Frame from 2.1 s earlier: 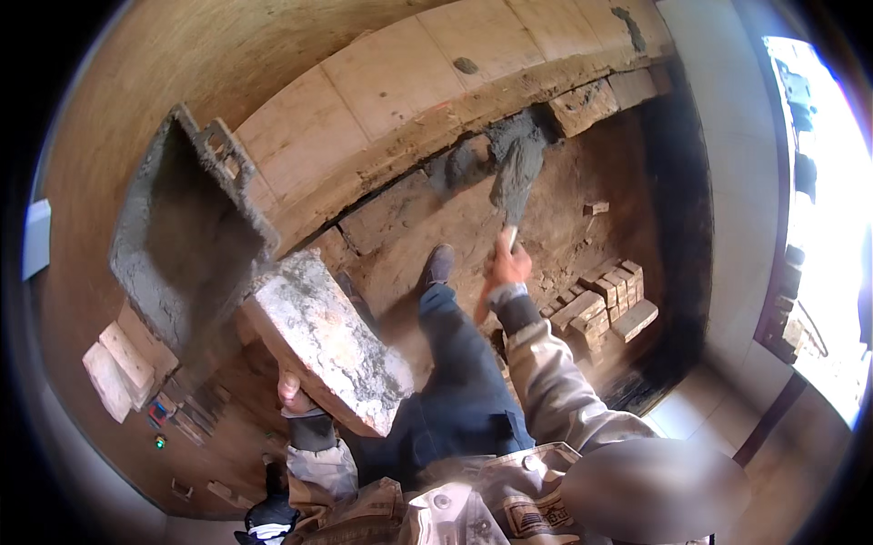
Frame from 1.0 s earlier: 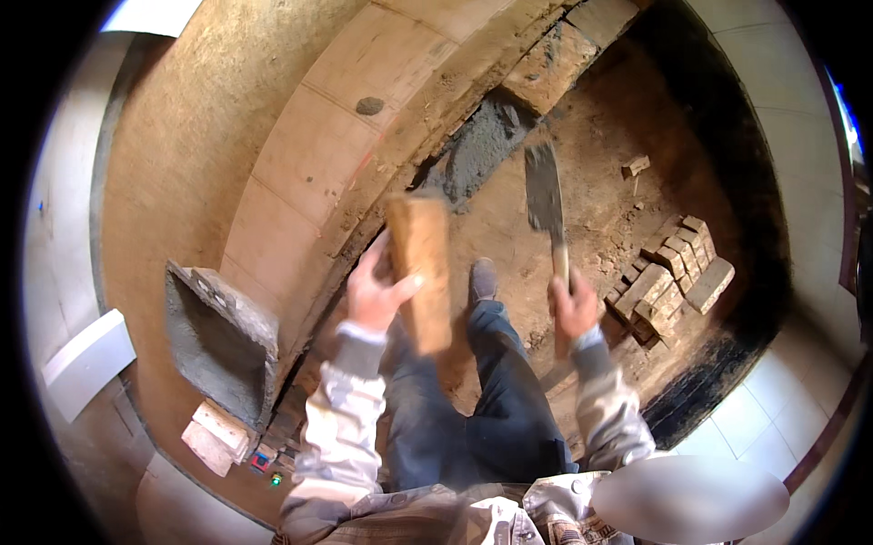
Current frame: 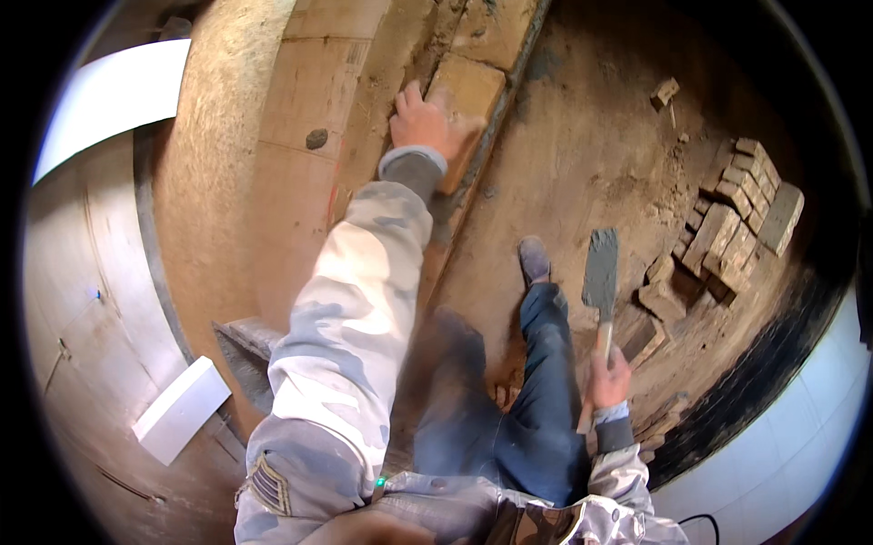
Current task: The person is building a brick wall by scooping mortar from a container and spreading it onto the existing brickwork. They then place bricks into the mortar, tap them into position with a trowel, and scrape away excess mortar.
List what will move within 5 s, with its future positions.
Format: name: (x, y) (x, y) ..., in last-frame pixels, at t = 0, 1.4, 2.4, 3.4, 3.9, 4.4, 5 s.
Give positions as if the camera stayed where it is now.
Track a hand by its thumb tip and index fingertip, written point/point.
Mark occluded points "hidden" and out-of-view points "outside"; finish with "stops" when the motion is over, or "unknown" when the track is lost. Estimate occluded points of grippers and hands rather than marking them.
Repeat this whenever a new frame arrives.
trowel with wooden handle: (604, 316) (533, 260) (470, 125) (477, 159) (478, 192) (467, 193) (482, 247)
left hand: (473, 119)/(442, 83) (440, 173)/(458, 111) (442, 178)/(430, 123) (441, 175)/(431, 118) unknown
right hand: (599, 350)/(598, 342) (521, 303)/(528, 285) (478, 186)/(487, 202) (482, 228)/(491, 239) (474, 259)/(483, 271) (467, 259)/(479, 270) (464, 290)/(447, 302)

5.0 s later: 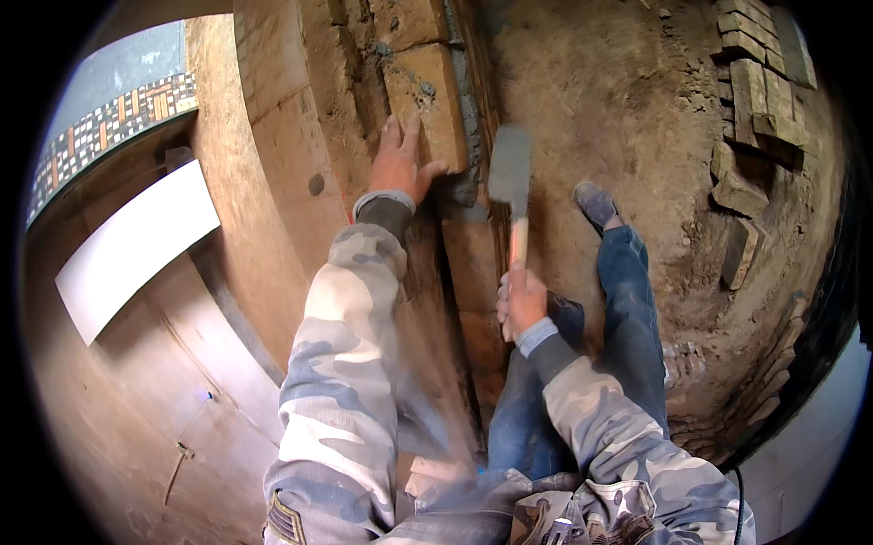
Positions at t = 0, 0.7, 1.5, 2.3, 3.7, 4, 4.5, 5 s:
trowel with wooden handle: (517, 211) (485, 66) (521, 255) (544, 65) (537, 244) (542, 252) (450, 154) (445, 126)
left hand: (440, 163)/(412, 113) (442, 170)/(414, 118) (542, 345)/(520, 324) (573, 393)/(548, 379) (582, 401)/(572, 398) (591, 395)/(582, 392) (600, 392)/(591, 391) (600, 390)/(591, 391)
right hand: (517, 261)/(506, 281) (488, 108)/(483, 132) (516, 336)/(522, 334) (549, 82)/(555, 108) (550, 265)/(563, 271) (552, 275)/(565, 281) (462, 159)/(476, 169) (457, 137)/(473, 150)

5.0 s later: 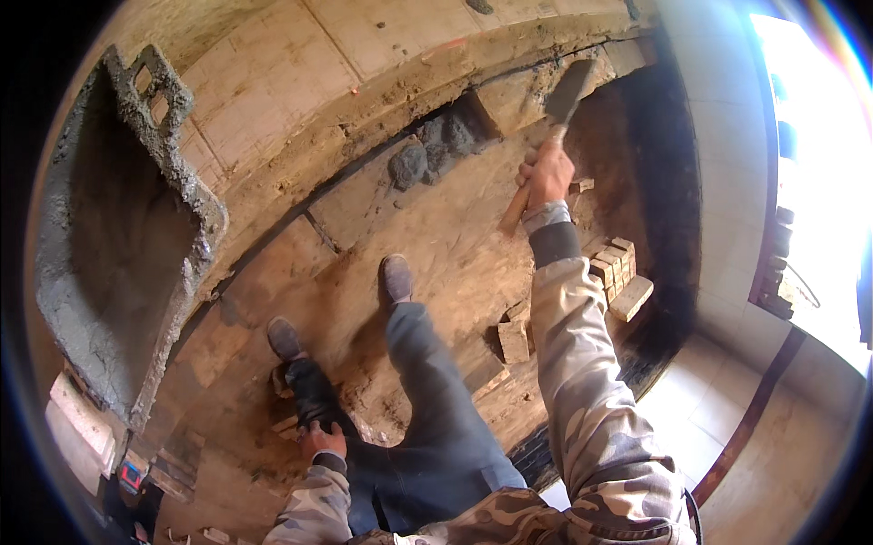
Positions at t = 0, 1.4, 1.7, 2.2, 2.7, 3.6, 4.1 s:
trowel with wooden handle: (558, 125) (582, 120) (583, 120) (523, 165) (477, 219) (101, 115) (213, 131)
left hand: (333, 426)/(316, 424) (336, 422)/(318, 421) (330, 420)/(313, 419) (328, 420)/(311, 419) (332, 421)/(315, 419) (265, 430)/(272, 431) (194, 386)/(209, 379)
right hand: (553, 135)/(532, 146) (581, 131)/(574, 149) (584, 132)/(577, 148) (525, 184)/(517, 204) (460, 253)/(462, 260) (102, 98)/(118, 80) (221, 123)/(249, 95)

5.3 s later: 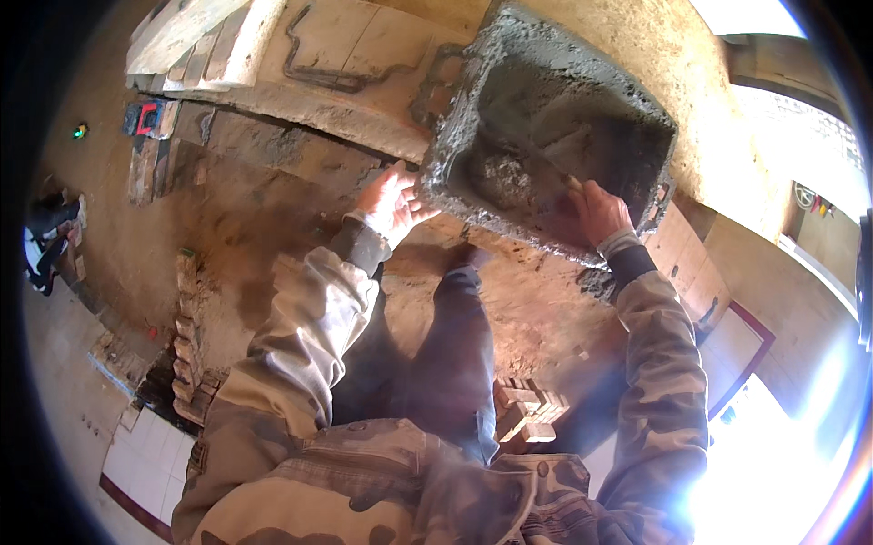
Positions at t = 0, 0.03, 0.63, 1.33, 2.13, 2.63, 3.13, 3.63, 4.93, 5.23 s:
trowel with wooden handle: (546, 163) (543, 170) (538, 195) (523, 205) (502, 332) (570, 304) (602, 296) (594, 322) (609, 324) (559, 333)
left hand: (394, 162)/(423, 173) (393, 162)/(421, 173) (389, 160)/(419, 173) (383, 159)/(416, 176) (361, 308)/(355, 292) (403, 336)/(392, 326) (421, 347)/(410, 336) (420, 330)/(406, 319) (417, 334)/(401, 321) (422, 331)/(410, 313)
right hand: (573, 194)/(586, 197) (570, 199)/(583, 201) (576, 207)/(592, 222) (565, 202)/(572, 215) (533, 342)/(528, 348) (584, 319)/(588, 323) (610, 319)/(616, 315) (587, 337)/(586, 342) (605, 340)/(595, 347) (553, 334)/(541, 333)

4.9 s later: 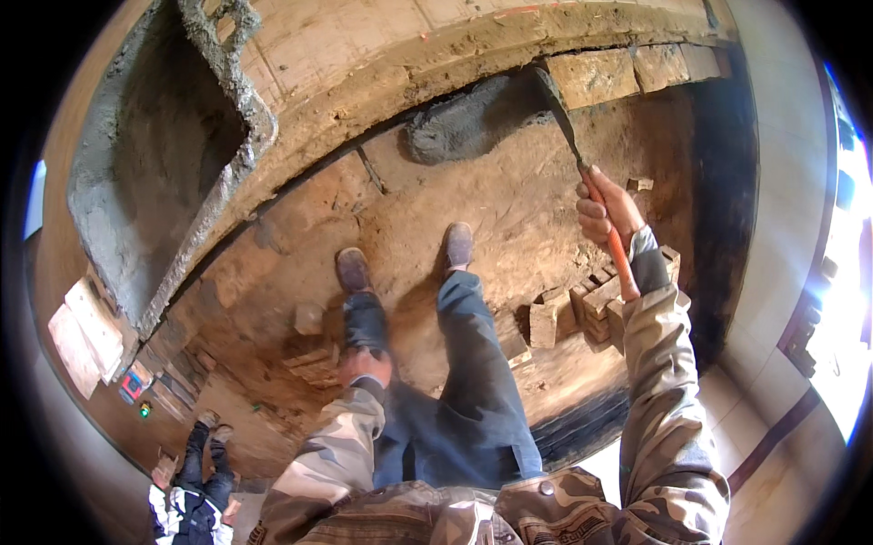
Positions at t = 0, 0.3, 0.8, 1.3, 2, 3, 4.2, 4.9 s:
trowel with wooden handle: (573, 143) (501, 230) (493, 147) (576, 155) (486, 259) (489, 400) (481, 385) (513, 395)
plain tan brick: hidden hidden hidden hidden hidden (509, 354) (573, 338) (514, 321)
left hand: (383, 353)/(365, 352) (378, 351)/(360, 341) (357, 354)/(342, 342) (355, 353)/(341, 342) (353, 352)/(336, 341) (515, 366)/(506, 345) (573, 337)/(564, 331) (521, 323)/(514, 292)
right hand: (594, 170)/(586, 195) (491, 241)/(472, 257) (493, 141)/(467, 144) (566, 151)/(551, 160) (458, 284)/(449, 292) (487, 396)/(482, 394) (477, 381)/(471, 386) (513, 425)/(506, 413)

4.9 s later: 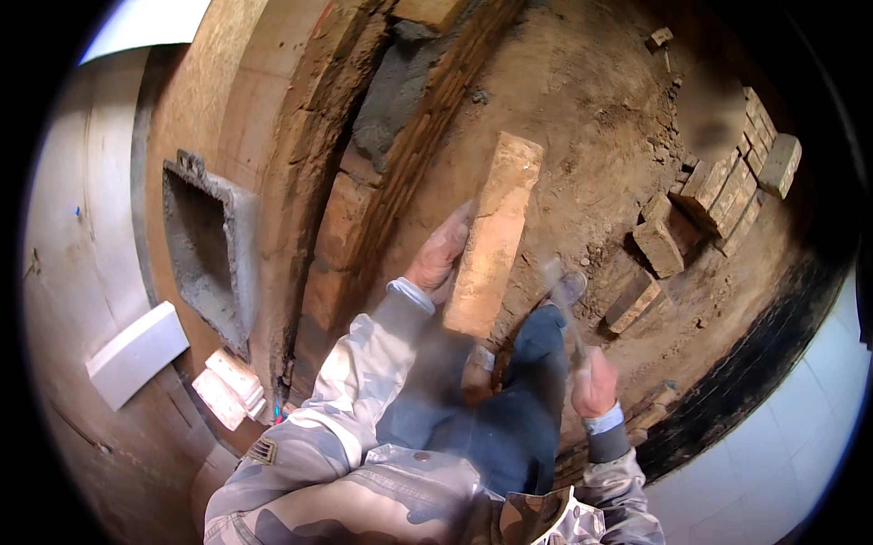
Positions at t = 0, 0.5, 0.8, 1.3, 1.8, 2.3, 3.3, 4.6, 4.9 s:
trowel with wooden handle: (572, 331) (589, 255) (561, 305) (534, 333) (521, 339) (524, 347) (517, 339) (491, 53) (487, 55)
plain tan brick: (492, 234) (468, 285) (442, 248) (387, 230) (392, 200) (396, 83) (383, 84) (388, 81) (380, 81)
left hand: (460, 228)/(495, 206) (444, 265)/(454, 240) (423, 239)/(433, 233) (352, 228)/(385, 213) (368, 182)/(395, 178) (410, 99)/(365, 63) (357, 144)/(327, 135) (370, 126)/(336, 117) (367, 118)/(332, 113)
right hand: (573, 369)/(577, 357) (592, 276)/(598, 295) (565, 325)/(562, 351) (538, 352)/(536, 371) (523, 357)/(520, 381) (530, 357)/(519, 382) (526, 347)/(517, 373) (519, 93)/(532, 88) (525, 83)/(536, 80)

